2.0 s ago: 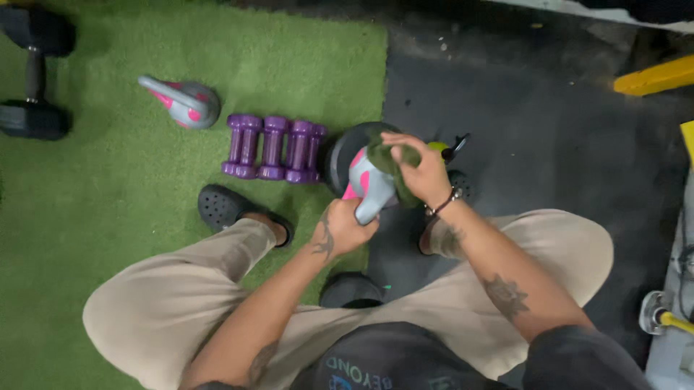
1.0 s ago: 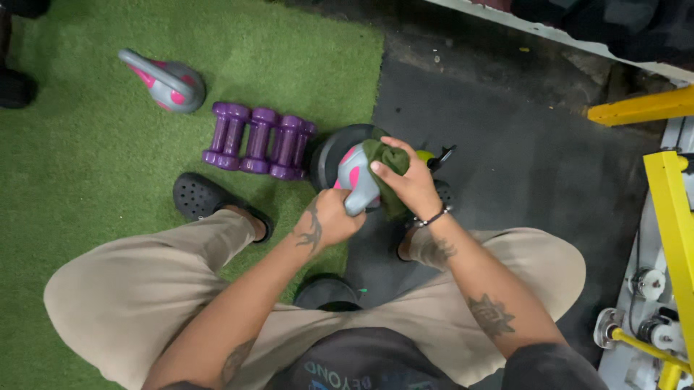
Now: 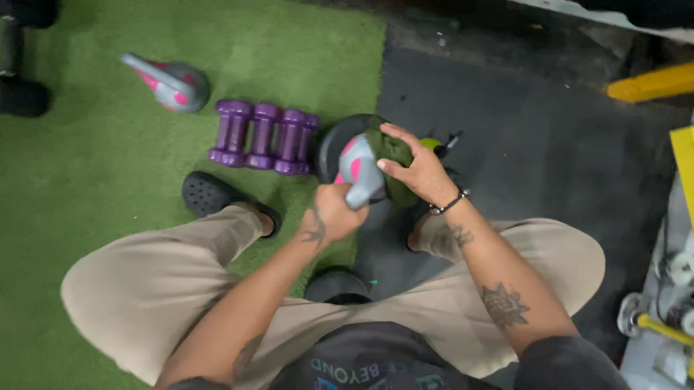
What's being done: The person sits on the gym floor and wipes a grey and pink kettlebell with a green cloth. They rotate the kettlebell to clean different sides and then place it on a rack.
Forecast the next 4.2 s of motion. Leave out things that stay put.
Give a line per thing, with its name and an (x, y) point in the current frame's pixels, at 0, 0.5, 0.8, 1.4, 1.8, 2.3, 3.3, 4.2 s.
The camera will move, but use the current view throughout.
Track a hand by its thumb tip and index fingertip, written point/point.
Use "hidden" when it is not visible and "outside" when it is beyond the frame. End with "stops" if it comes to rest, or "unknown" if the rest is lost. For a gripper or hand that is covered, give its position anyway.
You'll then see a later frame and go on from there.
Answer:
grey and pink kettlebell: (360, 170) (361, 174) (361, 169) (361, 172) (372, 160) (376, 160) (372, 177) (364, 179)
green cloth: (394, 158) (391, 155) (396, 156) (391, 152) (424, 174) (463, 143) (402, 162) (406, 172)
left hand: (365, 205)/(358, 197) (371, 214)/(361, 208) (367, 206)/(361, 199) (373, 210)/(364, 204) (366, 194)/(357, 185) (366, 169)/(357, 181) (360, 184)/(372, 154) (331, 175)/(324, 145)
right hand: (378, 165)/(383, 128) (370, 159)/(377, 124) (380, 164)/(384, 131) (371, 158)/(379, 131) (418, 155)/(421, 132) (520, 112)/(498, 106) (398, 153)/(395, 153) (407, 149)/(403, 162)

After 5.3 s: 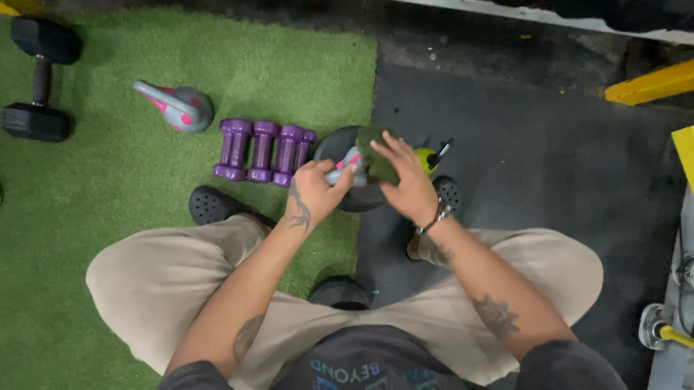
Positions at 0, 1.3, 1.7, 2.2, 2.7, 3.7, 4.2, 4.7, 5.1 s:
grey and pink kettlebell: (352, 168) (357, 162) (354, 174) (365, 168) (374, 180) (367, 178) (365, 181) (365, 170) (351, 161)
green cloth: (378, 156) (389, 166) (376, 162) (390, 163) (398, 161) (401, 171) (406, 168) (423, 172) (391, 162)
left hand: (352, 171)/(339, 177) (353, 151)/(343, 167) (365, 177)/(349, 181) (365, 154)/(349, 163) (370, 172)/(352, 180) (358, 168)/(346, 179) (339, 161)/(345, 173) (345, 192)/(336, 134) (337, 143)/(323, 121)
right hand: (386, 183)/(372, 143) (404, 209)/(380, 175) (393, 177)/(372, 149) (404, 197)/(386, 164) (407, 177)/(403, 148) (383, 188)/(396, 144) (388, 156)/(400, 146) (425, 155)/(428, 153) (384, 181)/(389, 145)

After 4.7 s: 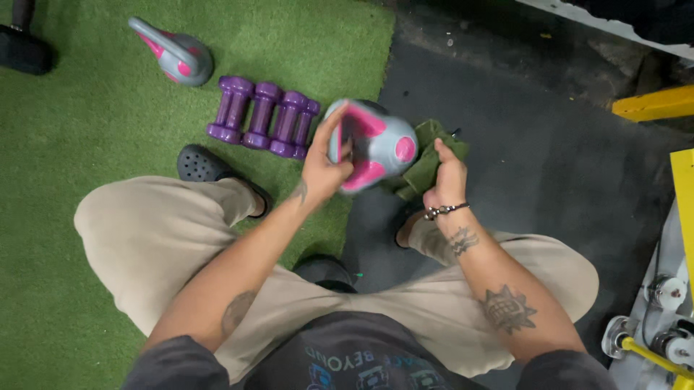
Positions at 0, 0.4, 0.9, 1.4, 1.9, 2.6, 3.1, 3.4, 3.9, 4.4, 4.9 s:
grey and pink kettlebell: (372, 145) (357, 135) (364, 135) (364, 137) (368, 132) (378, 144) (363, 163) (355, 153) outside outside outside
green cloth: (427, 158) (399, 141) (404, 132) (413, 132) (399, 157) (412, 130) (386, 128) (391, 121) (379, 126) (390, 118) (391, 113)
left hand: (347, 167)/(347, 102) (345, 113)/(334, 87) (352, 109)/(341, 86) (345, 111)/(332, 90) (348, 110)/(335, 86) (373, 136)/(362, 103) (381, 129)/(373, 143) (374, 128)/(357, 128) outside outside outside
right hand: (432, 140)/(435, 139) (388, 161)/(399, 123) (399, 147)/(408, 114) (404, 140)/(418, 117) (395, 174)/(398, 156) (399, 127)/(403, 117) (387, 143)/(381, 105) (390, 144)/(398, 109) (373, 142)/(389, 108) (388, 130)/(401, 103) (388, 123)/(402, 101)

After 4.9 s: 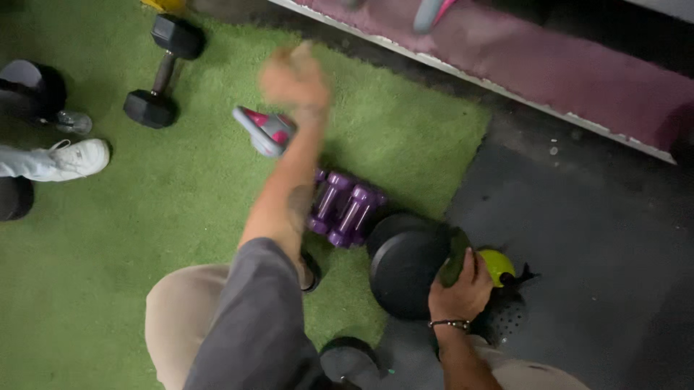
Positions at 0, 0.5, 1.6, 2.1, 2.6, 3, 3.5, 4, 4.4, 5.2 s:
grey and pink kettlebell: (268, 131) (268, 136) (426, 323) (441, 302) (430, 301) (431, 334) (390, 292) (396, 294) (412, 309) (402, 307)
green cloth: (454, 256) (452, 257) (559, 304) (464, 322) (511, 316) (517, 320) (410, 309) (420, 291) (439, 341) (410, 315)
left hand: (303, 45)/(296, 51) (255, 133)/(255, 127) (448, 329)/(424, 312) (463, 333)/(445, 289) (418, 312)/(410, 282) (410, 347)/(416, 330) (406, 279)/(401, 285) (412, 269)/(409, 280) (421, 301)/(426, 280) (409, 297)/(399, 250)
right hand: (449, 262)/(470, 249) (450, 259)/(467, 248) (579, 307)/(585, 292) (477, 296)/(469, 286) (549, 306)/(546, 295) (562, 315)/(550, 299) (402, 366)/(385, 309) (419, 327)/(413, 278) (472, 323)/(455, 308) (443, 278)/(414, 271)

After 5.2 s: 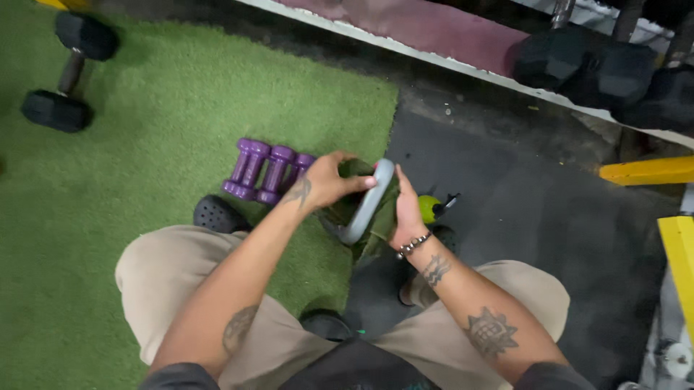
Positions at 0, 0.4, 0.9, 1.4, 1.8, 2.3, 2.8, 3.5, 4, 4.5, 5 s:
green cloth: (374, 206) (366, 202) (361, 204) (369, 209) (366, 204) (364, 201) (364, 204) (360, 201) (365, 202) (396, 221) (391, 220)
left hand: (372, 184)/(356, 161) (344, 172)/(345, 148) (348, 162)/(345, 166) (374, 182)/(357, 190) (367, 207)/(362, 184) (345, 204)/(339, 209) (346, 213)/(336, 212) (339, 197)/(333, 195) (335, 193)/(350, 186) (370, 189)/(373, 183) (376, 212)/(358, 166)
right hand: (394, 167)/(371, 168) (396, 170)/(386, 181) (395, 182)/(392, 190) (390, 184)/(389, 187) (397, 180)/(391, 181) (396, 177)/(395, 186) (397, 182)/(394, 190) (382, 192)/(384, 189) (377, 192)/(384, 184) (407, 182)/(399, 187) (401, 182)/(384, 184)

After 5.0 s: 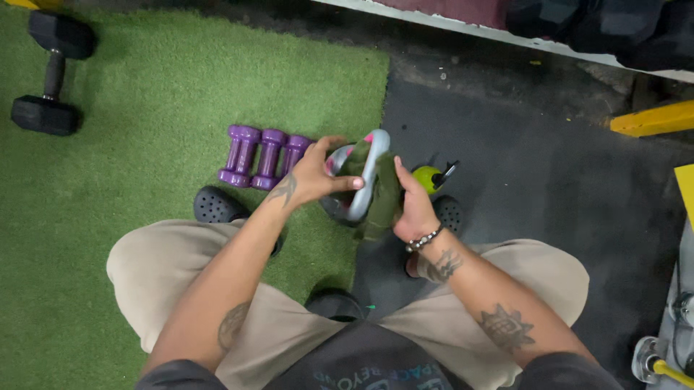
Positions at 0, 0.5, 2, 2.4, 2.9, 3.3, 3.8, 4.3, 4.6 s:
grey and pink kettlebell: (359, 173) (359, 179) (360, 177) (363, 156) (353, 164) (373, 166) (369, 168) (374, 182) (374, 182)
green cloth: (381, 193) (383, 196) (375, 182) (412, 179) (377, 166) (405, 160) (409, 165) (438, 133) (356, 109)
left hand: (364, 186)/(344, 141) (369, 202)/(342, 152) (361, 168)/(366, 137) (378, 191)/(361, 154) (350, 187)/(355, 169) (356, 173)/(370, 152) (347, 169)/(365, 150) (415, 216)/(415, 135) (350, 147)/(336, 108)
right hand: (387, 152)/(371, 157) (372, 166)/(361, 169) (367, 170)/(366, 162) (402, 134)/(402, 151) (348, 190)/(360, 140) (417, 134)/(407, 144) (417, 128)/(414, 139) (482, 107)/(461, 98) (438, 128)/(435, 87)

